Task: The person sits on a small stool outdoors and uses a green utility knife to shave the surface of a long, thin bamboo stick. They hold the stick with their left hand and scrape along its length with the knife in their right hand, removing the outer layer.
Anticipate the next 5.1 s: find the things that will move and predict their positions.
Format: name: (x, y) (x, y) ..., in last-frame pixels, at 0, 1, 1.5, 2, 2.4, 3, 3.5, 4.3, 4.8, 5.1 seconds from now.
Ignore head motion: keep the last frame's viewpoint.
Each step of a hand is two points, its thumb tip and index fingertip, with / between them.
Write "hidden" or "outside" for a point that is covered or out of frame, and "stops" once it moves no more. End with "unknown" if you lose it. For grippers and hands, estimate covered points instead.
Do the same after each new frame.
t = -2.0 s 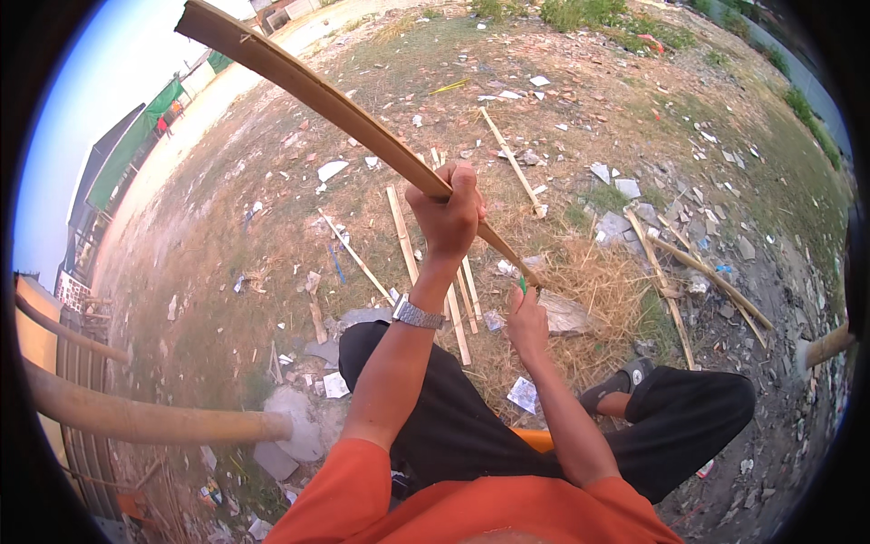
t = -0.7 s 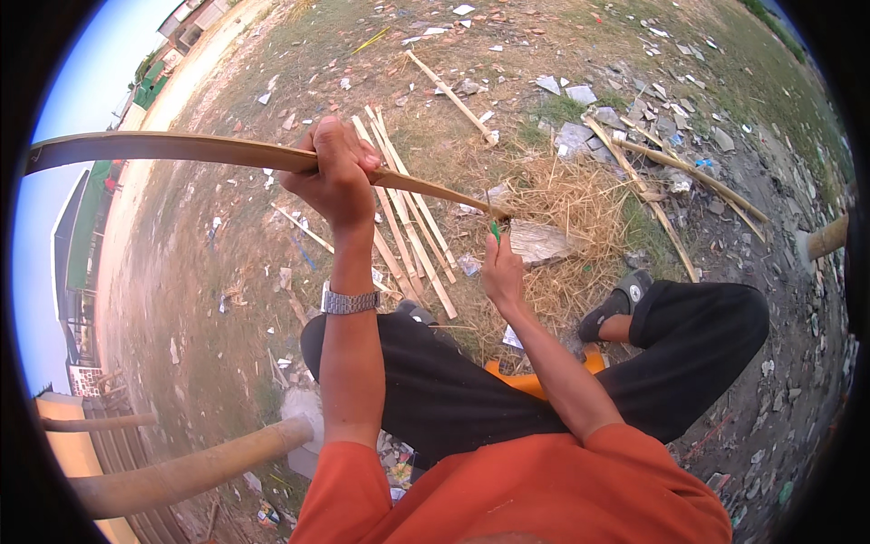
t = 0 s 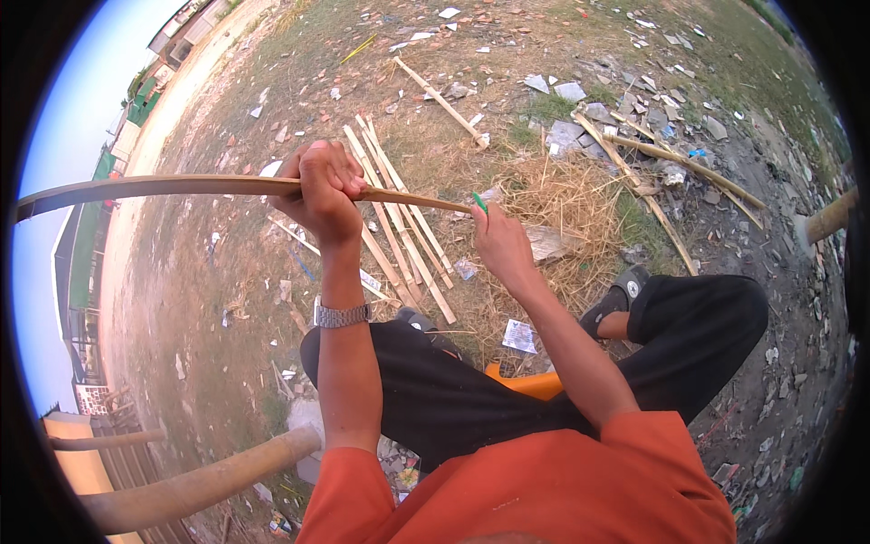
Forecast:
long split bamboo strip: (272, 186) (269, 174) (276, 168) (266, 210) (267, 208) (275, 205) (274, 157) (269, 169) (272, 177) (281, 170)
green utility knife: (480, 203) (447, 220) (463, 224) (441, 225) (474, 228) (498, 235) (477, 180) (411, 208) (477, 227) (439, 213)
left hand: (317, 141)/(333, 185) (321, 151)/(344, 182) (332, 152)/(355, 187) (316, 166)/(331, 207) (316, 161)/(333, 202) (323, 155)/(338, 199) (294, 107)/(326, 152) (286, 125)/(331, 168) (298, 138)/(339, 187) (300, 129)/(341, 184)
right hand: (478, 215)/(488, 224) (445, 230)/(454, 237) (455, 235)/(461, 241) (446, 238)/(455, 247) (468, 234)/(474, 241) (494, 241)/(504, 246) (482, 194)/(487, 205) (412, 224)/(430, 228) (483, 239)/(489, 251) (443, 216)/(445, 237)

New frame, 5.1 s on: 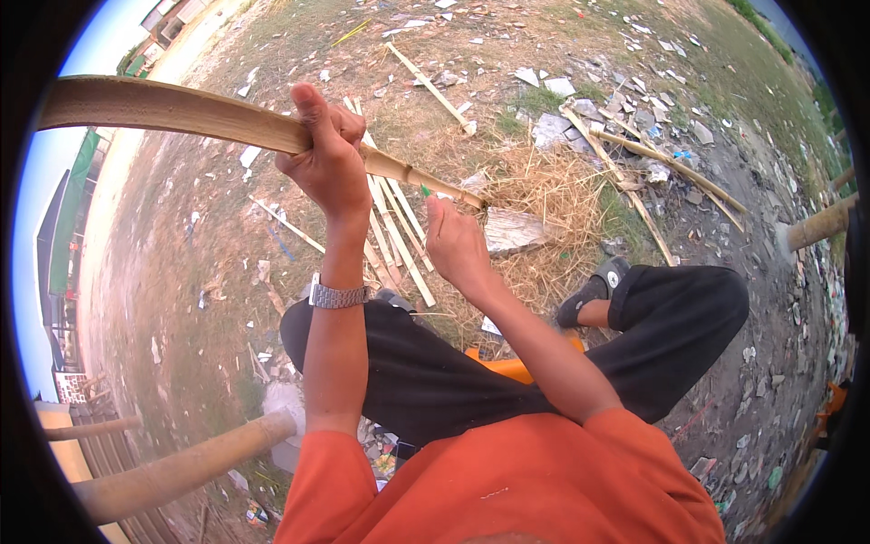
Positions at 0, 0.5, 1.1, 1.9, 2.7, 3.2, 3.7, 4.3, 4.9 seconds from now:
long split bamboo strip: (276, 132) (274, 135) (271, 153) (276, 136) (289, 136) (299, 130) (306, 134) (303, 138) (291, 132)
green utility knife: (424, 192) (413, 177) (489, 247) (451, 215) (434, 193) (446, 199) stops
left hand: (299, 91)/(334, 151) (300, 89)/(330, 154) (296, 102)/(326, 165) (297, 91)/(322, 156) (307, 91)/(326, 153) (322, 90)/(340, 150) (331, 89)/(347, 152) (328, 89)/(341, 157) (314, 93)/(330, 156)
right hand: (428, 194)/(429, 216) (426, 191)/(428, 210) (484, 238)/(486, 260) (456, 219)/(457, 240) (440, 204)/(438, 222) (454, 209)/(452, 233) (444, 206)/(440, 229) stops

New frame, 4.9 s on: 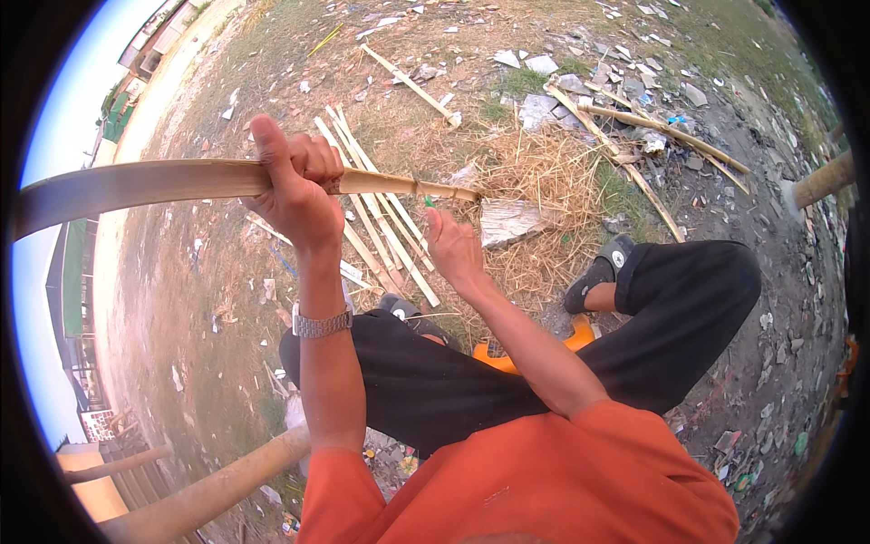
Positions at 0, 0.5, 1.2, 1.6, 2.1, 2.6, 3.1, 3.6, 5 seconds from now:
long split bamboo strip: (245, 178) (244, 183) (230, 206) (242, 184) (242, 182) (252, 178) (251, 192) (246, 191) (248, 207)
green utility knife: (428, 201) (458, 207) (499, 280) (419, 194) (445, 210) (443, 205) (435, 200) (466, 223) (393, 207)
left hand: (257, 135)/(289, 192) (259, 133)/(289, 194) (247, 141)/(279, 199) (256, 131)/(286, 192) (258, 132)/(289, 190) (265, 130)/(294, 185) (261, 134)/(291, 192) (259, 129)/(292, 191) (257, 152)/(319, 194)
right hand: (431, 213)/(432, 234) (460, 213)/(463, 237) (491, 254)/(495, 267) (425, 202)/(427, 224) (450, 221)/(450, 244) (448, 211)/(449, 233) (446, 209)/(446, 232) (467, 219)/(470, 242) (409, 220)/(415, 246)

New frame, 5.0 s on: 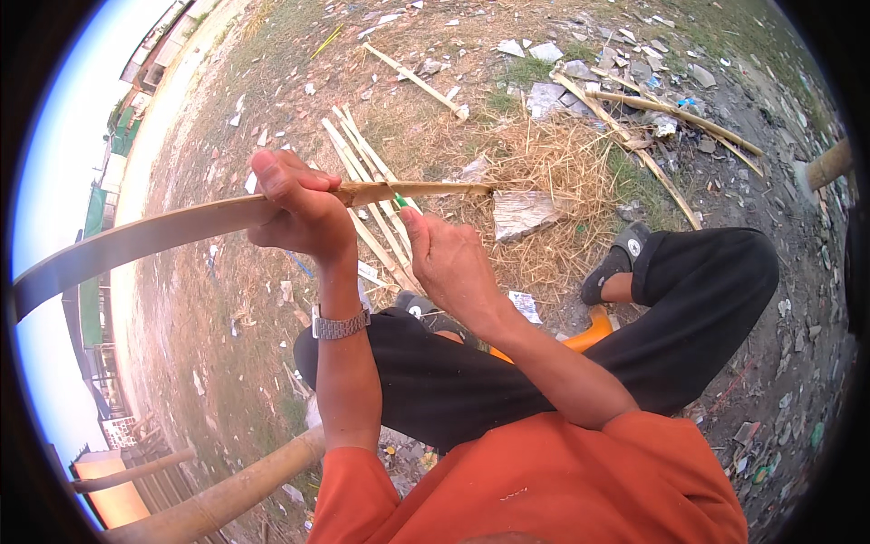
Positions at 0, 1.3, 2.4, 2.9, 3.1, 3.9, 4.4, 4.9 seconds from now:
green utility knife: (400, 200) (413, 197) (467, 199) (484, 184) (410, 188) (446, 205) (452, 206) (456, 204)
left hand: (253, 156)/(320, 192) (257, 154)/(320, 185) (256, 152)/(313, 186) (259, 142)/(314, 179) (281, 146)/(317, 191) (286, 158)/(309, 201) (284, 155)/(309, 197) (269, 155)/(299, 192)
right hand: (416, 212)/(425, 238) (425, 211)/(431, 238) (469, 206)/(472, 230) (480, 186)/(497, 214) (428, 191)/(444, 240) (445, 210)/(452, 246) (459, 213)/(461, 244) (458, 205)/(464, 232)

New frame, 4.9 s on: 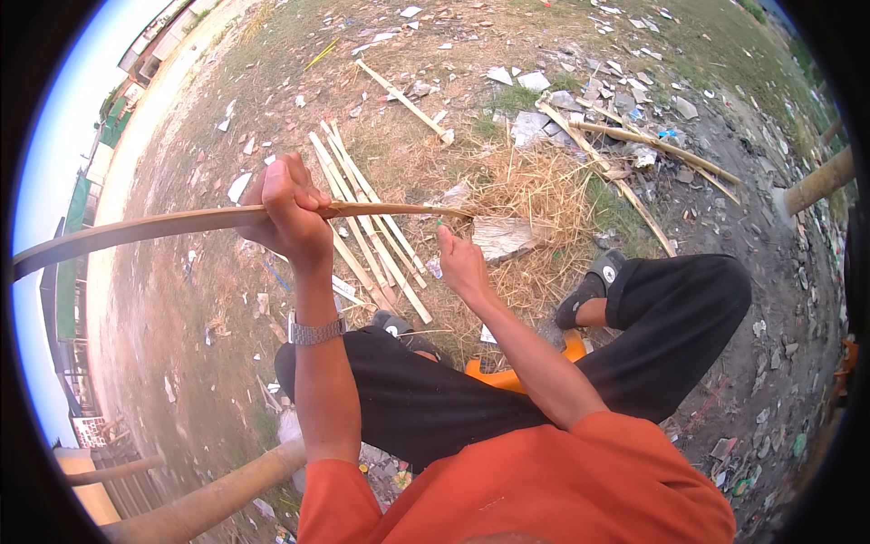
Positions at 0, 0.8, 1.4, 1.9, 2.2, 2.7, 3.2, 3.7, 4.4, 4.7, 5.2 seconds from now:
long split bamboo strip: (239, 215) (246, 211) (247, 213) (234, 225) (249, 224) (248, 218) (253, 224) (253, 225) (257, 220) (251, 213) (229, 195)
green utility knife: (440, 226) (458, 223) (478, 209) (403, 227) (424, 232) (442, 231) (441, 230) (466, 245) (463, 227) (472, 231) (441, 197)
left hand: (271, 164)/(297, 204) (270, 171)/(311, 201) (290, 159)/(314, 205) (295, 189)/(308, 218) (302, 189)/(312, 220) (307, 183)/(316, 215) (309, 188)/(313, 218) (311, 188)/(313, 219) (305, 184)/(310, 217) (293, 164)/(306, 207) (235, 140)/(281, 192)
right hand: (442, 227)/(445, 254) (459, 226)/(463, 254) (481, 218)/(492, 241) (415, 235)/(423, 271) (428, 240)/(429, 271) (440, 233)/(445, 265) (447, 233)/(449, 263) (470, 246)/(476, 266) (464, 231)/(467, 259) (471, 232)/(484, 247) (443, 199)/(446, 227)

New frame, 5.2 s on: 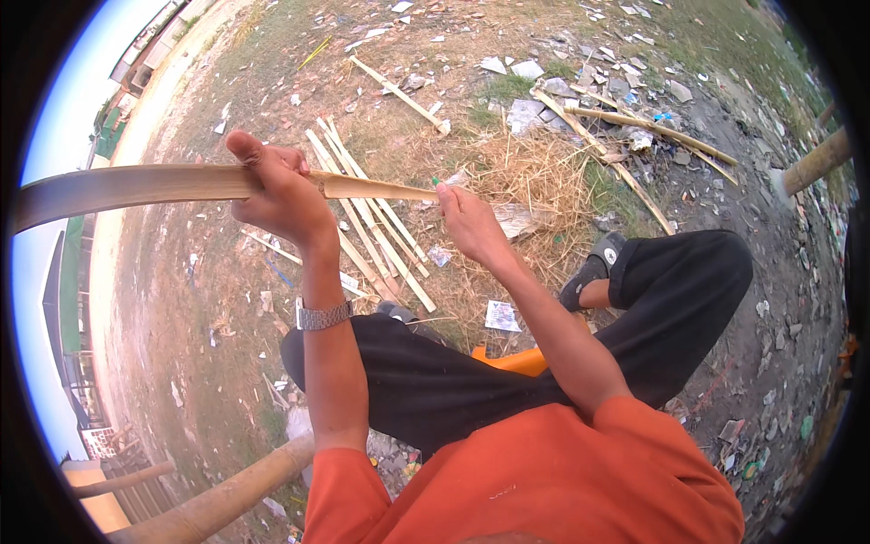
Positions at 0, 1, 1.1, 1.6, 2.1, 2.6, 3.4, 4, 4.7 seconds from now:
long split bamboo strip: (231, 182) (242, 194) (236, 190) (247, 187) (251, 194) (254, 200) (432, 38) (670, 193) (663, 210)
green utility knife: (438, 182) (401, 204) (457, 221) (430, 204) (436, 211) (409, 197) (457, 181) (515, 218) (515, 213)
left hand: (237, 129)/(282, 178) (249, 139)/(303, 180) (245, 134)/(299, 177) (257, 127)/(294, 187) (282, 136)/(301, 195) (288, 146)/(302, 198) (471, 68)/(441, 90) (607, 202)/(610, 170) (588, 213)/(597, 184)
right hand: (440, 183)/(444, 212) (415, 211)/(421, 231) (457, 228)/(462, 250) (432, 210)/(437, 234) (437, 212)/(444, 244) (419, 207)/(424, 228) (467, 162)/(461, 204) (541, 220)/(516, 242) (528, 209)/(509, 240)

